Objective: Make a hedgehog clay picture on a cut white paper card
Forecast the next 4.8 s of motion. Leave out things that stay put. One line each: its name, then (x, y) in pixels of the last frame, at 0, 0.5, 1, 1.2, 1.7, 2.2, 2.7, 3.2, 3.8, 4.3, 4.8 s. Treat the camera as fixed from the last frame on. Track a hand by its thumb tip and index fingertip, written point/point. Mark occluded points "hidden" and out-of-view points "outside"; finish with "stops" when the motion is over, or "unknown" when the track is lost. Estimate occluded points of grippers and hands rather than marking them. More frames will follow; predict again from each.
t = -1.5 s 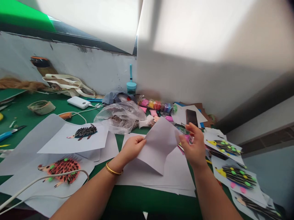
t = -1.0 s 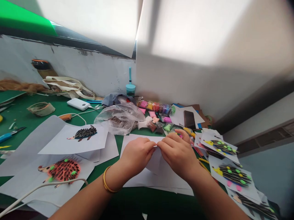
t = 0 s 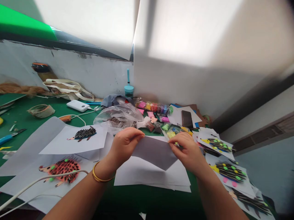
folded white paper sheet: (156, 150) (160, 145) (156, 147) (163, 140) (157, 135) (146, 129) (144, 129) (145, 129) (142, 126) (135, 123) (136, 123)
red and yellow handled scissors: (197, 161) (197, 161) (197, 161) (197, 161) (197, 161) (191, 158) (189, 159) (188, 161) (191, 159) (171, 169) (172, 168)
left hand: (142, 135)/(145, 137) (150, 138)/(153, 140) (131, 126)/(130, 115) (153, 146)/(156, 140) (151, 137)/(151, 138) (143, 134)/(143, 132) (141, 134)/(142, 132) (141, 135)/(142, 132) (140, 133)/(141, 131) (133, 129)/(133, 126) (134, 129)/(132, 125)
right hand: (172, 144)/(169, 146) (169, 153)/(169, 138) (174, 153)/(167, 153) (178, 149)/(171, 146) (171, 153)/(169, 159) (202, 172)/(191, 160) (200, 169)/(192, 158) (191, 169)/(189, 155) (200, 170)/(185, 154) (191, 178)/(167, 166) (190, 177)/(166, 165)

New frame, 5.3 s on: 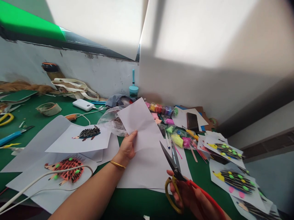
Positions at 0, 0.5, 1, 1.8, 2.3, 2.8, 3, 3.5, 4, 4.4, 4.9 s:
folded white paper sheet: (140, 124) (140, 124) (146, 126) (144, 125) (145, 125) (149, 127) (149, 127) (149, 130) (154, 135) stops
red and yellow handled scissors: (181, 177) (180, 177) (178, 172) (181, 171) (181, 170) (180, 167) (180, 167) (180, 166) (181, 164) stops
left hand: (138, 130)/(136, 126) (138, 130)/(137, 126) (142, 133)/(142, 130) (140, 132)/(139, 126) (141, 133)/(141, 128) (144, 135)/(145, 132) (143, 134)/(145, 131) (144, 135)/(145, 132) (146, 138)/(148, 136) stops
right hand: (198, 187)/(170, 172) (198, 187)/(171, 172) (194, 175)/(169, 165) (197, 170)/(171, 167) (198, 172)/(171, 167) (199, 168)/(170, 162) (197, 168)/(170, 164) (202, 171)/(170, 165) (198, 164)/(169, 165) (197, 159)/(175, 166) (200, 163)/(175, 167)

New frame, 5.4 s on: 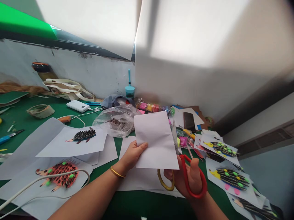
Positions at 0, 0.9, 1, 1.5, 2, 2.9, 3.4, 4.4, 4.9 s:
folded white paper sheet: (156, 141) (155, 141) (156, 141) (156, 141) (156, 141) (153, 138) (148, 134) (155, 140) (160, 149)
red and yellow handled scissors: (180, 161) (180, 159) (180, 159) (180, 158) (180, 155) (187, 157) (182, 172) (183, 169) (187, 153)
left hand: (148, 144)/(150, 141) (148, 144)/(151, 141) (148, 145)/(152, 142) (148, 144)/(151, 142) (148, 144)/(151, 141) (146, 141)/(149, 139) (143, 138)/(146, 136) (148, 144)/(151, 142) (152, 150)/(156, 149)
right hand: (195, 157)/(172, 165) (198, 159)/(173, 163) (197, 157)/(171, 159) (194, 154)/(168, 158) (195, 152)/(168, 148) (208, 162)/(175, 153) (203, 176)/(171, 170) (204, 168)/(173, 171) (207, 153)/(180, 157)

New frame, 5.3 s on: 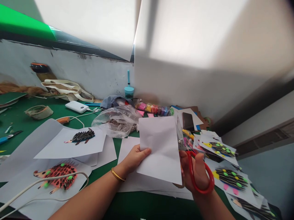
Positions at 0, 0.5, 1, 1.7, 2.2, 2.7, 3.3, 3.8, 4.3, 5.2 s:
folded white paper sheet: (159, 150) (160, 150) (160, 150) (147, 133) (158, 146) (164, 148) (155, 162) (161, 128) (163, 162) (157, 153)
red and yellow handled scissors: (185, 153) (185, 154) (185, 154) (178, 184) (176, 188) stops
left hand: (151, 150)/(155, 149) (152, 151)/(155, 150) (153, 151)/(156, 151) (142, 139)/(143, 134) (151, 149)/(154, 146) (152, 148)/(147, 152) outside (156, 184)/(160, 181) unknown
right hand: (200, 153)/(180, 157) (200, 154)/(179, 159) (200, 155)/(175, 158) (189, 192)/(175, 178) (170, 145)/(167, 140) (172, 141)/(172, 140) (155, 146)/(154, 151) (176, 124)/(172, 124) (171, 146)/(169, 148) (165, 153)/(162, 151)

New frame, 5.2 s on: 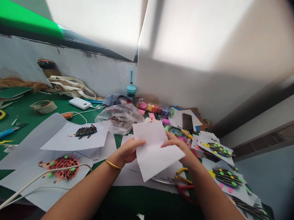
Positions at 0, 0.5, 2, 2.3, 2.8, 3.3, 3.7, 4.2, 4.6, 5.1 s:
folded white paper sheet: (156, 150) (153, 135) (153, 138) (153, 138) (153, 138) (153, 138) (153, 138) (153, 139) (154, 149) (156, 142)
left hand: (148, 142)/(151, 139) (141, 134)/(147, 132) (149, 144)/(148, 136) stops
right hand: (164, 150)/(161, 147) (161, 138)/(161, 139) (162, 139)/(163, 136) (163, 139)/(163, 135) (162, 139)/(162, 135) (162, 139)/(163, 135) (163, 139)/(162, 135) (162, 140)/(162, 135) (161, 147)/(159, 139) (163, 140)/(160, 141)

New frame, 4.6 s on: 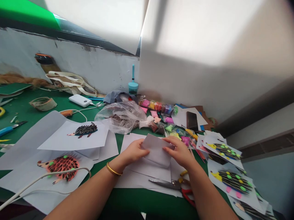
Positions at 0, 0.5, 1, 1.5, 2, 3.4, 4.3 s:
folded white paper sheet: (157, 150) (160, 143) (158, 143) (158, 145) (155, 148) (158, 137) (160, 147)
left hand: (150, 153)/(153, 145) (153, 146)/(152, 137) (151, 141)/(153, 146) (147, 138)/(148, 143) (144, 135)/(141, 139) (146, 137)/(147, 136) (147, 141)/(150, 142)
right hand: (164, 147)/(162, 139) (167, 140)/(164, 141) (165, 141)/(163, 141) (164, 143)/(162, 143) (162, 146)/(161, 146) (165, 141)/(163, 138) (173, 146)/(169, 147)

